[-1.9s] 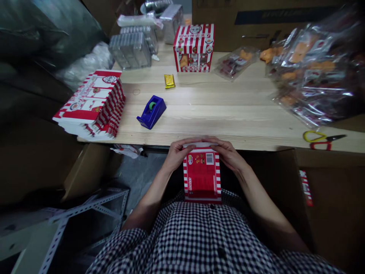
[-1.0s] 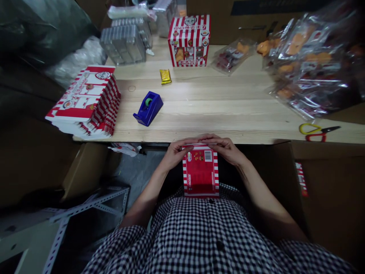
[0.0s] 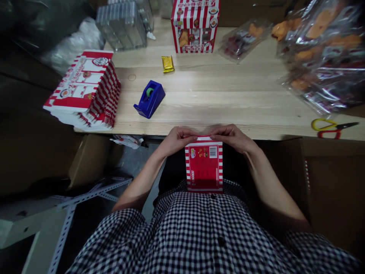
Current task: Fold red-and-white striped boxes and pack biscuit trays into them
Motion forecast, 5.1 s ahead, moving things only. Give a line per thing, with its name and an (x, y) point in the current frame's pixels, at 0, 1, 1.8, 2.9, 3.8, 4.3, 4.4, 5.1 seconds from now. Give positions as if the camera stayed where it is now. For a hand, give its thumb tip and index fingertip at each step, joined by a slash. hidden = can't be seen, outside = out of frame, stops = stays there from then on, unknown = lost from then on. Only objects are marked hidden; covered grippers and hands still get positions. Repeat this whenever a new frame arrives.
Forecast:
red-and-white striped box: (204, 164) (203, 163) (205, 148) (196, 153) (192, 153) (191, 153) (187, 149) (192, 148)
left hand: (199, 140)/(203, 137) (193, 148)/(201, 138) (188, 144)/(193, 137) (190, 148)/(190, 140) (189, 151)/(192, 142) (186, 147)/(188, 142) (185, 144)/(187, 140) (142, 102)/(140, 107)
right hand: (212, 139)/(209, 137) (216, 144)/(208, 138) (225, 138)/(220, 129) (202, 148)/(201, 138) (200, 149)/(201, 136) (198, 148)/(196, 141) (198, 148)/(194, 139) (208, 141)/(207, 135)

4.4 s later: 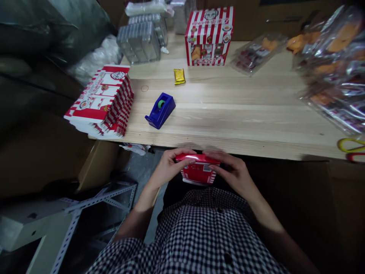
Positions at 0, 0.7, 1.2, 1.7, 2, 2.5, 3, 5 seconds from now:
red-and-white striped box: (198, 168) (203, 165) (203, 167) (203, 160) (196, 163) (204, 162) (208, 172) (209, 108)
left hand: (196, 163)/(198, 157) (155, 116)/(152, 120) (150, 123)/(150, 126) (179, 156)/(179, 153) (197, 165)/(177, 145) (198, 159)/(176, 143) (207, 156)/(210, 145) (219, 127)/(190, 70)
right hand: (210, 168)/(206, 158) (221, 159)/(219, 152) (226, 161)/(227, 152) (220, 169)/(217, 160) (215, 178)/(209, 170) (218, 171)/(213, 164) (226, 161)/(222, 154) (283, 80)/(277, 87)

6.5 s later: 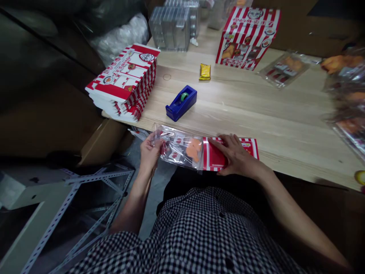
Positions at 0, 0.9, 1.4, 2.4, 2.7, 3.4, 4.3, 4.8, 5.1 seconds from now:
red-and-white striped box: (229, 155) (227, 155) (226, 155) (231, 152) (232, 151) (233, 149) (242, 136) (227, 182) (229, 183)
clear-wrapped biscuit tray: (180, 147) (179, 149) (173, 140) (186, 142) (189, 140) (195, 138) hidden hidden hidden
left hand: (165, 138)/(161, 131) (166, 141)/(162, 135) (158, 137)/(150, 128) (178, 137)/(176, 125) (180, 136)/(179, 124) (185, 135)/(183, 126) (227, 138)/(230, 115) (222, 159)/(221, 141) (219, 164)/(221, 150)
right hand: (219, 170)/(210, 140) (213, 170)/(207, 142) (210, 170)/(209, 141) (212, 164)/(214, 135) (214, 164)/(215, 136) (216, 163)/(217, 136) (215, 150)/(269, 123) (248, 173)/(251, 157) (246, 170)/(246, 158)

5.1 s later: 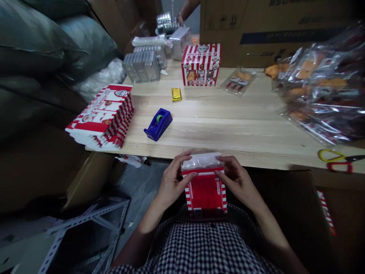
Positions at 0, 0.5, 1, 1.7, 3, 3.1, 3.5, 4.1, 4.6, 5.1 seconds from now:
left hand: (194, 173)/(193, 159) (200, 178)/(202, 170) (195, 170)/(199, 164) (193, 168)/(196, 174) (204, 171)/(203, 172) (206, 173)/(202, 171) (206, 164)/(210, 162) (199, 166)/(207, 166) (202, 168)/(207, 164) (202, 168)/(206, 167)
right hand: (218, 173)/(218, 161) (220, 171)/(225, 179) (222, 169)/(230, 179) (224, 171)/(222, 170) (223, 176)/(218, 171) (221, 174)/(216, 170) (217, 170)/(211, 159) (225, 174)/(217, 170) (220, 169)/(214, 164) (219, 168)/(213, 166)

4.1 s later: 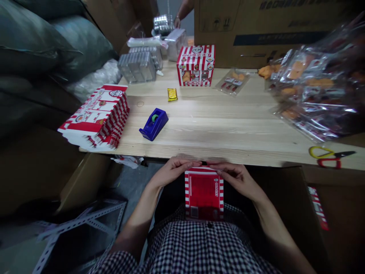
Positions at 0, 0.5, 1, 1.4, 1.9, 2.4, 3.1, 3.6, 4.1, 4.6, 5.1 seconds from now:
red-and-white striped box: (204, 193) (205, 191) (204, 193) (206, 195) (205, 194) (207, 194) (209, 196) (211, 188) (206, 184) (204, 184) (203, 174)
left hand: (194, 165)/(202, 165) (197, 167)/(202, 163) (197, 167)/(201, 166) (199, 170)/(204, 169) (198, 169)/(202, 168) (195, 170)/(203, 165) (198, 173)/(203, 172) (158, 145)/(151, 134) (150, 127)/(145, 131) (144, 136)/(142, 142) (192, 177)/(190, 164)
right hand: (220, 172)/(212, 168) (214, 168)/(208, 163) (213, 167)/(207, 165) (219, 172)/(210, 168) (220, 169)/(211, 165) (221, 168)/(214, 164) (225, 179)/(219, 176) (221, 173)/(218, 166) (219, 169)/(217, 163) (221, 170)/(220, 162) (215, 185)/(209, 178)

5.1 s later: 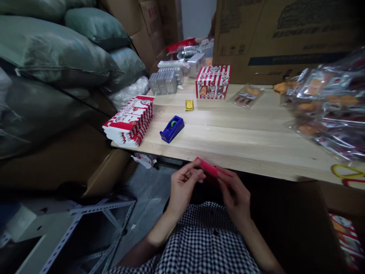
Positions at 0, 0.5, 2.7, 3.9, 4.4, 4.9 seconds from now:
red-and-white striped box: (130, 114) (130, 114) (130, 114) (125, 92) (212, 169) (217, 169)
left hand: (202, 171)/(200, 161) (206, 170)/(196, 160) (219, 183)/(228, 174) (97, 131)/(104, 130) (198, 167)/(197, 157) (213, 172)/(214, 165)

